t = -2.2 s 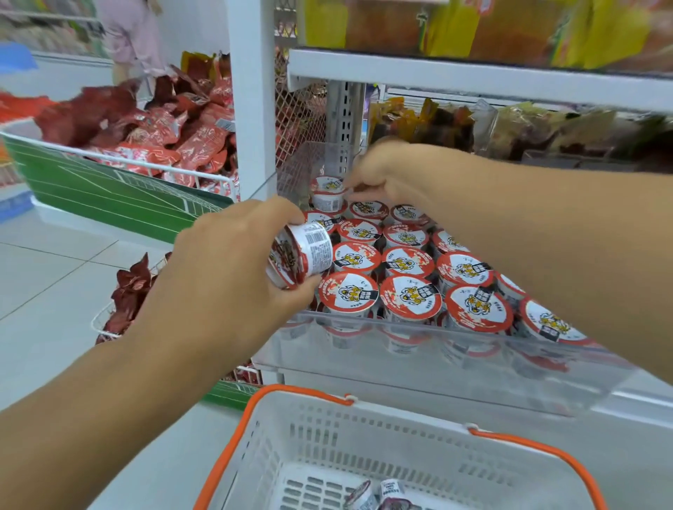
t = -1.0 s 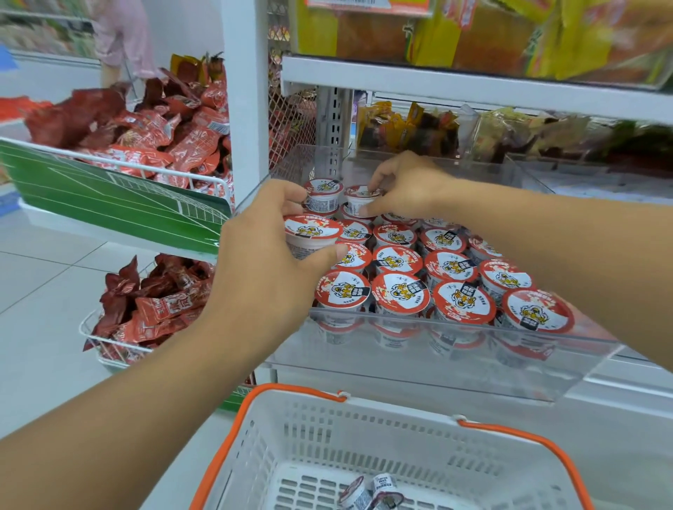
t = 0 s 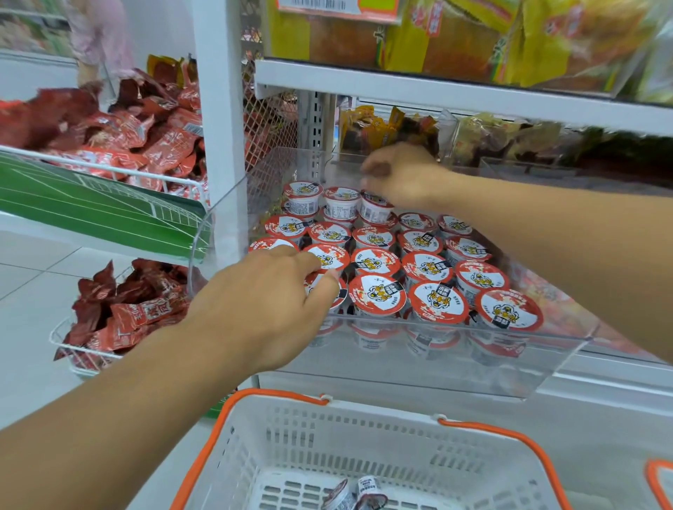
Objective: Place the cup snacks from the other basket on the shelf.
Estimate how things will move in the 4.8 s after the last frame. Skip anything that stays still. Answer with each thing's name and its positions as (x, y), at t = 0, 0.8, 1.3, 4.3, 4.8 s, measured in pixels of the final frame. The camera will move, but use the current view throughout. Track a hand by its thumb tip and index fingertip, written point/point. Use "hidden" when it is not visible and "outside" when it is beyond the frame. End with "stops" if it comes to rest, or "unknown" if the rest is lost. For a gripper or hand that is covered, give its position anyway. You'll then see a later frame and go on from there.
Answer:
red-lidded snack cup: hidden outside outside hidden (430, 213)
red-lidded snack cup: hidden outside outside (445, 199) (459, 215)
red-lidded snack cup: hidden outside outside (382, 313) (386, 267)
left hand: (334, 261)/(324, 274) (346, 315)/(316, 337) outside (434, 209)/(409, 246) (407, 259)/(394, 251)
right hand: (366, 179)/(365, 176) (426, 337)/(401, 334) outside (449, 195)/(434, 189) (457, 195)/(459, 193)

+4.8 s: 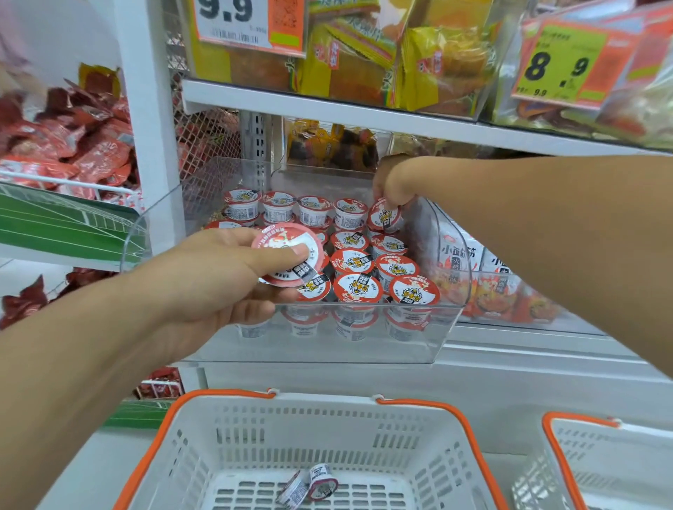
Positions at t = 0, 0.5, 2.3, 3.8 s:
red-lidded snack cup: (385, 217) (388, 218) (330, 232) hidden
red-lidded snack cup: (287, 253) (286, 247) (220, 221) (220, 221)
red-lidded snack cup: outside outside outside (331, 247)
red-lidded snack cup: outside outside outside (251, 270)
left hand: (313, 250)/(309, 245) (288, 246)/(284, 245) (210, 220)/(199, 236) (307, 299)/(292, 276)
right hand: (382, 199)/(385, 197) (378, 214)/(385, 202) (250, 223)/(252, 220) (339, 309)/(329, 228)

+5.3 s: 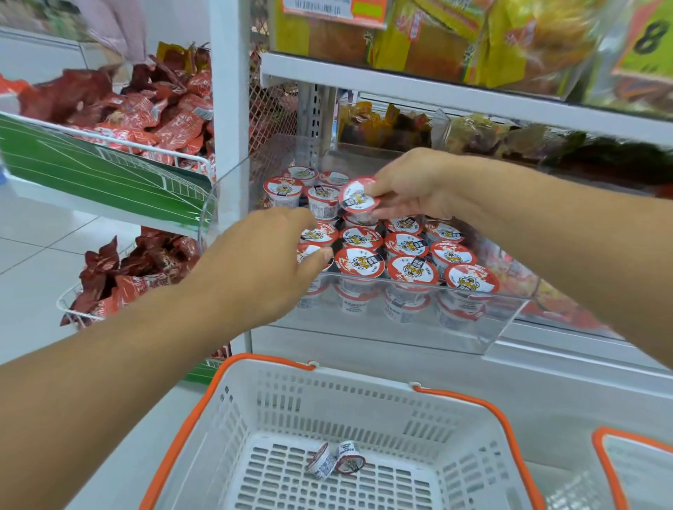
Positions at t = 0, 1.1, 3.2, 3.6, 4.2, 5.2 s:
red-lidded snack cup: (360, 199) hidden (382, 204) stops
red-lidded snack cup: (349, 457) (324, 467) (416, 207) (411, 213) (415, 190) (415, 190)
red-lidded snack cup: (322, 461) hidden (372, 226) (393, 230) (457, 204) (494, 209)
left hand: (331, 244)/(316, 222) outside/(277, 466) (372, 207)/(361, 212) (393, 210)/(368, 212) (407, 244)/(397, 238) (350, 296)/(353, 283)
right hand: (364, 194)/(365, 195) (356, 490)/(316, 450) (426, 202)/(431, 197) (413, 196)/(436, 198) (455, 200)/(451, 191) (417, 257)/(445, 255)

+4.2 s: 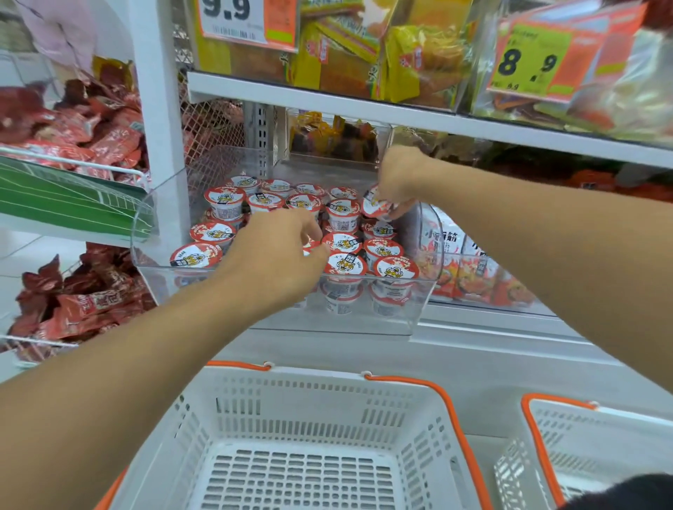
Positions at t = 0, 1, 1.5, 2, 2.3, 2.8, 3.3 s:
red-lidded snack cup: (377, 204) (385, 205) (392, 207) stops
clear plastic display bin: (294, 248) (292, 247) (297, 245) (304, 217) stops
left hand: (329, 240)/(322, 236) (281, 291)/(284, 280) (246, 268)/(245, 265) (251, 227)/(258, 222) (243, 226)/(257, 218) (279, 236)/(267, 243) (300, 237)/(295, 219)
right hand: (380, 200)/(377, 193) (336, 251)/(364, 249) (383, 277)/(381, 277) (377, 241)/(379, 243) (380, 239)/(377, 241) (360, 194)/(357, 202) (398, 182)/(404, 190)

